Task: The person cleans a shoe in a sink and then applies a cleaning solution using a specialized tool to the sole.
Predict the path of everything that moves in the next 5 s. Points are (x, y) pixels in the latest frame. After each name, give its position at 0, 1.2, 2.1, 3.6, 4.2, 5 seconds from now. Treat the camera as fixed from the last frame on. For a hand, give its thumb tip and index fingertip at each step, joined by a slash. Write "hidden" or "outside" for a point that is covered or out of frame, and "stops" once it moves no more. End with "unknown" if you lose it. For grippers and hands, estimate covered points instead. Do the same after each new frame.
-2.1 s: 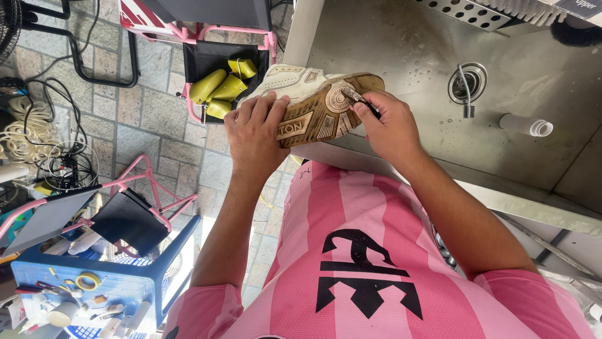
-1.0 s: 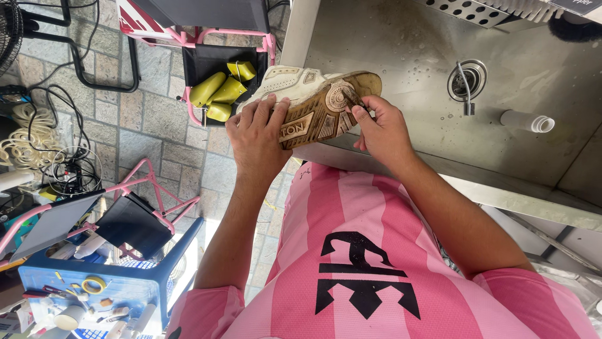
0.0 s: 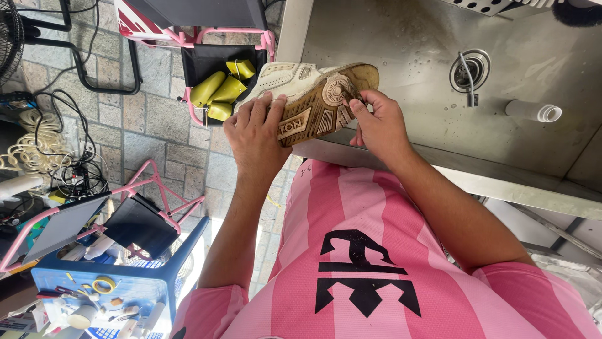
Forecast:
right hand: (353, 101)/(348, 104) (354, 98)/(346, 103) (352, 102)/(349, 103) (350, 107)/(351, 101) (350, 105)/(353, 101) (364, 102)/(349, 89)

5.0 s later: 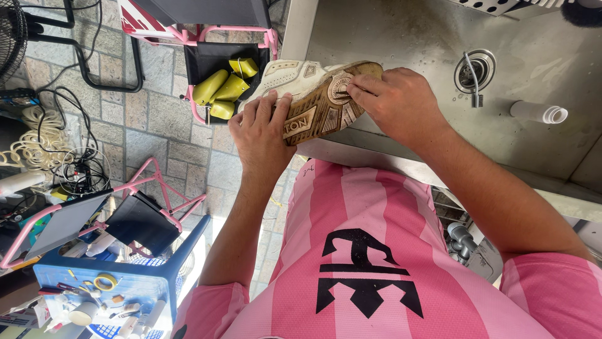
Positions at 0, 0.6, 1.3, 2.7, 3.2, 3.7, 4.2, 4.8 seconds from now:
small black thread snips: hidden hidden (380, 95) (340, 86) (339, 86) (337, 87) (341, 83) (345, 80)
left hand: (289, 145)/(287, 97) (289, 143)/(288, 97) (289, 140)/(287, 97) (278, 132)/(274, 92) stops
right hand: (367, 102)/(353, 89) (365, 101)/(351, 93) (372, 99)/(368, 91) (345, 89)/(346, 84) (346, 89)/(339, 86) (346, 86)/(341, 85) (349, 85)/(341, 85) (347, 81)/(344, 76)

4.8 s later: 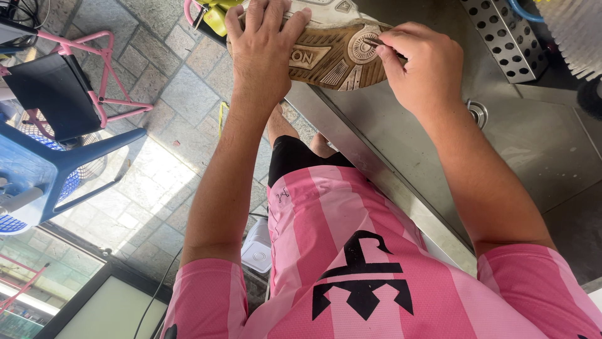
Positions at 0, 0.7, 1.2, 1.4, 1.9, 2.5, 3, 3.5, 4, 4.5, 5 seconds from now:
white sneaker with brown sole: (318, 42) (319, 42) (318, 43) (317, 43) (317, 43) (317, 43) (318, 43) (319, 44) (319, 46) (329, 45) (297, 14)
small black thread snips: (381, 46) (408, 72) (370, 46) (366, 46) (374, 46) (384, 46) (399, 67) (399, 119) (398, 138) (427, 148) (427, 148)
left hand: (278, 64)/(302, 12) (280, 63)/(302, 12) (279, 63)/(301, 13) (280, 64)/(301, 13) (277, 58)/(301, 12) (278, 64)/(302, 13) (278, 65)/(302, 13) (280, 64)/(304, 14) (282, 66)/(304, 17) (295, 69)/(312, 21) (269, 67)/outside
right hand: (381, 49)/(382, 42) (386, 77)/(396, 71) (370, 54)/(372, 49) (371, 55)/(372, 52) (371, 55)/(370, 53) (377, 52)/(380, 50) (375, 73)/(382, 68) (387, 127)/(390, 117) (394, 147)/(393, 139) (401, 129)/(408, 111) unknown

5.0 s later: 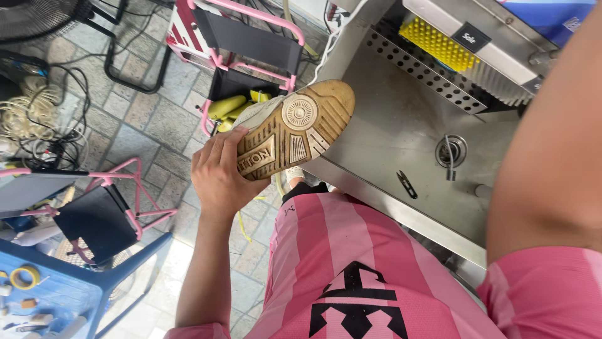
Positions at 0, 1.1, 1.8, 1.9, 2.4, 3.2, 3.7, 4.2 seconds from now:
white sneaker with brown sole: (279, 133) (318, 117) (314, 116) stops
blue spray gun with white bottle: hidden (396, 213) (373, 209) (373, 209) (375, 205) (374, 202) (371, 201) (368, 199)
left hand: (267, 170)/(245, 132) (302, 150)/(291, 115) (301, 156)/(287, 118) stops

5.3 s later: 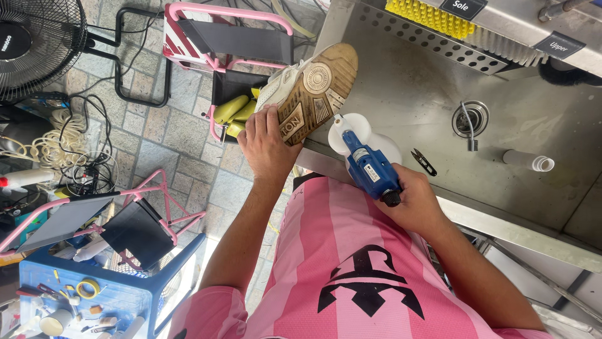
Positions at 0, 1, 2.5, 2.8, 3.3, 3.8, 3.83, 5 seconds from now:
white sneaker with brown sole: (301, 100) (302, 100) (302, 99) (302, 100) (304, 98) (285, 90) (284, 90) (281, 94)
blue spray gun with white bottle: (368, 164) (371, 152) (362, 153) (365, 148) (378, 145) (390, 142) (391, 143) (412, 151)
left hand: (298, 142)/(275, 106) (299, 144)/(275, 106) (301, 143)/(276, 105) (302, 144)/(276, 106) (302, 144)/(278, 104) (295, 134)/(265, 98) (294, 133)/(264, 98) (285, 122)/(252, 91)
right hand: (377, 198)/(378, 178) (376, 187)/(378, 167) (368, 189)/(371, 169) (370, 184)/(372, 166) (380, 181)/(381, 166) (399, 179)/(399, 164) (400, 179)/(399, 165) (423, 187)/(423, 180)

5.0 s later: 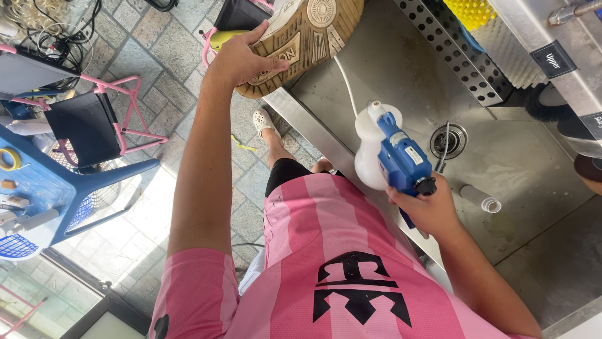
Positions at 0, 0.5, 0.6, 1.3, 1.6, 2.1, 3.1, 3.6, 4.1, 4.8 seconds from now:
blue spray gun with white bottle: (397, 154) (394, 136) (394, 133) (396, 130) (401, 133) (387, 139) (378, 131) (374, 128) (372, 122) (381, 118)
right hand: (391, 193)/(394, 186) (385, 172)/(388, 162) (384, 171)/(387, 161) (388, 170)/(391, 162) (391, 173)/(394, 162) (382, 178)/(387, 170) (375, 171)/(378, 161) (371, 168)/(374, 157) (368, 162)/(372, 153) (375, 157)/(379, 152)

